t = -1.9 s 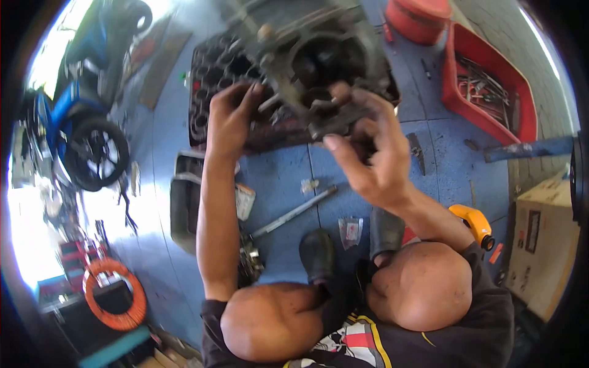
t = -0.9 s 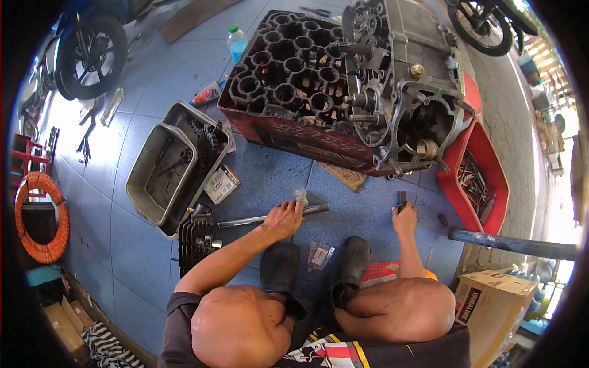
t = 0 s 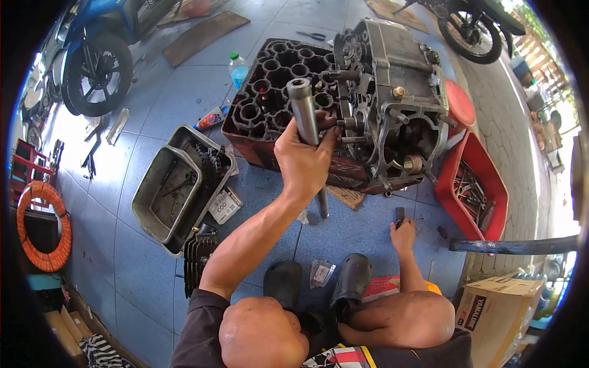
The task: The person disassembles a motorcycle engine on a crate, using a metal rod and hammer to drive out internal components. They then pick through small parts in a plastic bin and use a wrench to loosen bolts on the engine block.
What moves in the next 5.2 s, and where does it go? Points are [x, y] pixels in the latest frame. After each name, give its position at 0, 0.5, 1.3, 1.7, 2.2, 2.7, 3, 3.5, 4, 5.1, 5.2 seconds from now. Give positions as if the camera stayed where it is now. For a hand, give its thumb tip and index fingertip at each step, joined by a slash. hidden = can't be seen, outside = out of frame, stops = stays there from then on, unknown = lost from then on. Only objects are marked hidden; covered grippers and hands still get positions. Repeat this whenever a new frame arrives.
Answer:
long steel tube rod: [311, 143] [311, 143] [231, 118] [260, 122] [260, 126] [227, 130] [249, 138] [275, 130] [268, 130] [286, 217] [285, 217]
left hand: [335, 129]/[323, 115] [335, 123]/[324, 110] [140, 107]/[168, 112] [162, 112]/[190, 115] [167, 120]/[199, 122] [265, 130]/[236, 123] [293, 142]/[274, 128] [301, 143]/[291, 126] [301, 137]/[292, 122] [320, 225]/[320, 221] [318, 225]/[319, 221]

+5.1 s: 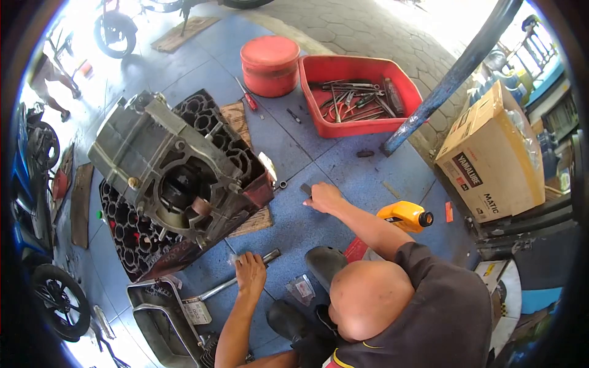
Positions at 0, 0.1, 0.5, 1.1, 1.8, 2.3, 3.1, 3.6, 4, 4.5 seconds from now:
grey plastic parts tub: [153, 340] [153, 340] [153, 340] [153, 340] [153, 340] [153, 340] [161, 338] outside outside outside
left hand: [257, 263]/[255, 261] [258, 264]/[255, 260] [267, 290]/[251, 273] [145, 332]/[139, 328] [164, 324]/[157, 321] [185, 341]/[185, 344] [172, 366]/[178, 367] outside outside outside
right hand: [306, 202]/[316, 195] [304, 197]/[315, 190] [319, 132]/[332, 114] [328, 129]/[330, 110] [302, 265]/[294, 252] [298, 257]/[291, 244] [297, 257]/[286, 244] [293, 258]/[283, 246] outside outside

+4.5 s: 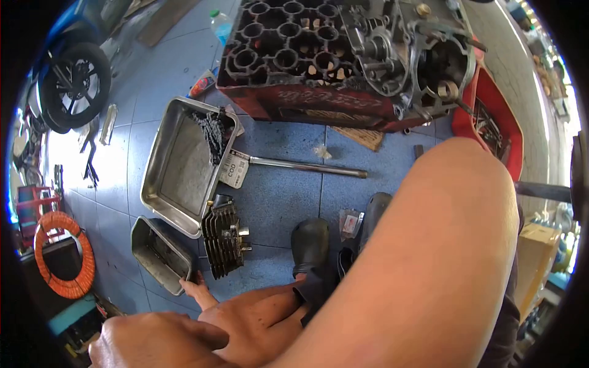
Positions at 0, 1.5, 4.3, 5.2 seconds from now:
left hand: [181, 275]/[185, 272] [152, 276]/[149, 294] unknown
right hand: [209, 346]/[215, 329] [354, 242]/[348, 231] unknown

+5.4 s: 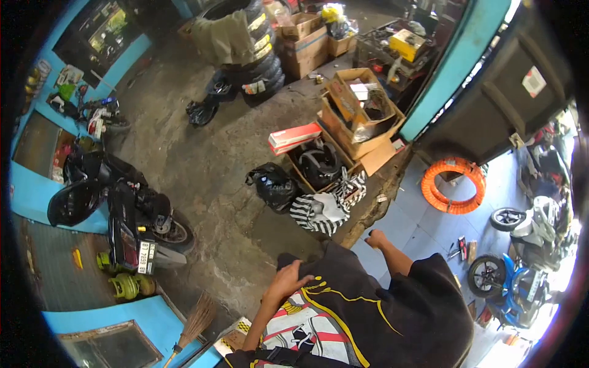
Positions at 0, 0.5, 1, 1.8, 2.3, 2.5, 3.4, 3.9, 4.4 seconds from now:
small round metal nut: [371, 234] hidden hidden [174, 111] [169, 111] hidden hidden hidden hidden
left hand: [310, 277]/[297, 262] [233, 250]/[235, 246] [190, 218]/[195, 215] [142, 151]/[141, 158] [131, 142]/[130, 144] [137, 131]/[138, 132] [151, 62]/[150, 65] [171, 42]/[172, 43] [175, 38]/[176, 38]
right hand: [362, 241]/[368, 237] [282, 228]/[293, 225] [238, 190]/[247, 188] [171, 114]/[175, 114] [165, 113]/[169, 115] [170, 107]/[172, 109] [161, 61]/[164, 63] [172, 51]/[173, 54] [172, 48]/[172, 51]

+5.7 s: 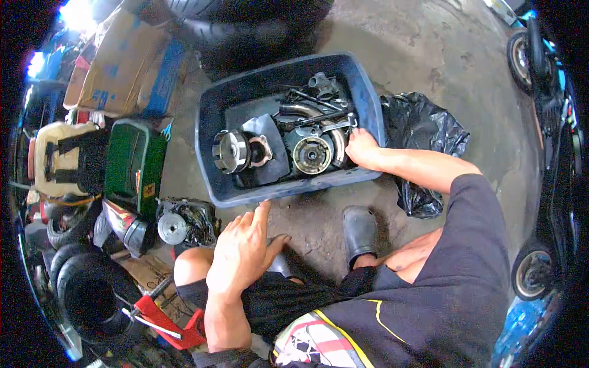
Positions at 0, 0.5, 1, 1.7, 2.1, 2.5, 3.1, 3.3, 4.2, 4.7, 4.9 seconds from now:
small round metal nut: hidden hidden [297, 170] [236, 204] [231, 197] [226, 159] hidden hidden hidden hidden hidden
left hand: [284, 235]/[267, 201] [282, 246]/[259, 208] [258, 238]/[233, 204] [243, 215]/[233, 203] [238, 210]/[225, 200] [212, 190]/[198, 181] [215, 210]/[199, 200] outside unknown
right hand: [354, 153]/[357, 149] [351, 147]/[355, 147] [303, 171]/[301, 169] [243, 204]/[239, 199] [237, 207]/[230, 188] [234, 149]/[216, 151] unknown

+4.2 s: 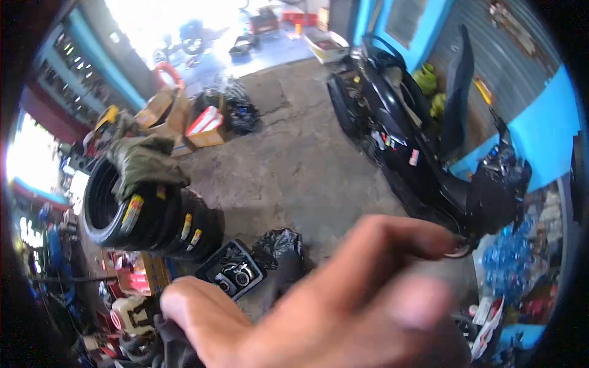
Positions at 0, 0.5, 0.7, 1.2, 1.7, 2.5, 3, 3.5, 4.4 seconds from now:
small round metal nut: hidden hidden hidden hidden [282, 9] hidden hidden hidden [263, 16]
left hand: [365, 251]/[407, 225] [417, 5]/[433, 28] outside [306, 24]/[304, 23] [282, 10]/[281, 8] [267, 12]/[263, 13] [261, 6]/[257, 7] [262, 3]/[261, 4] [264, 16]/[263, 16]
right hand: [380, 240]/[387, 241] [350, 177]/[354, 180] [344, 144]/[349, 151] [315, 63]/[320, 68] [280, 10]/[282, 13] [288, 12]/[291, 14] [277, 4]/[281, 5] [272, 2]/[274, 3] [273, 8]/[273, 10]

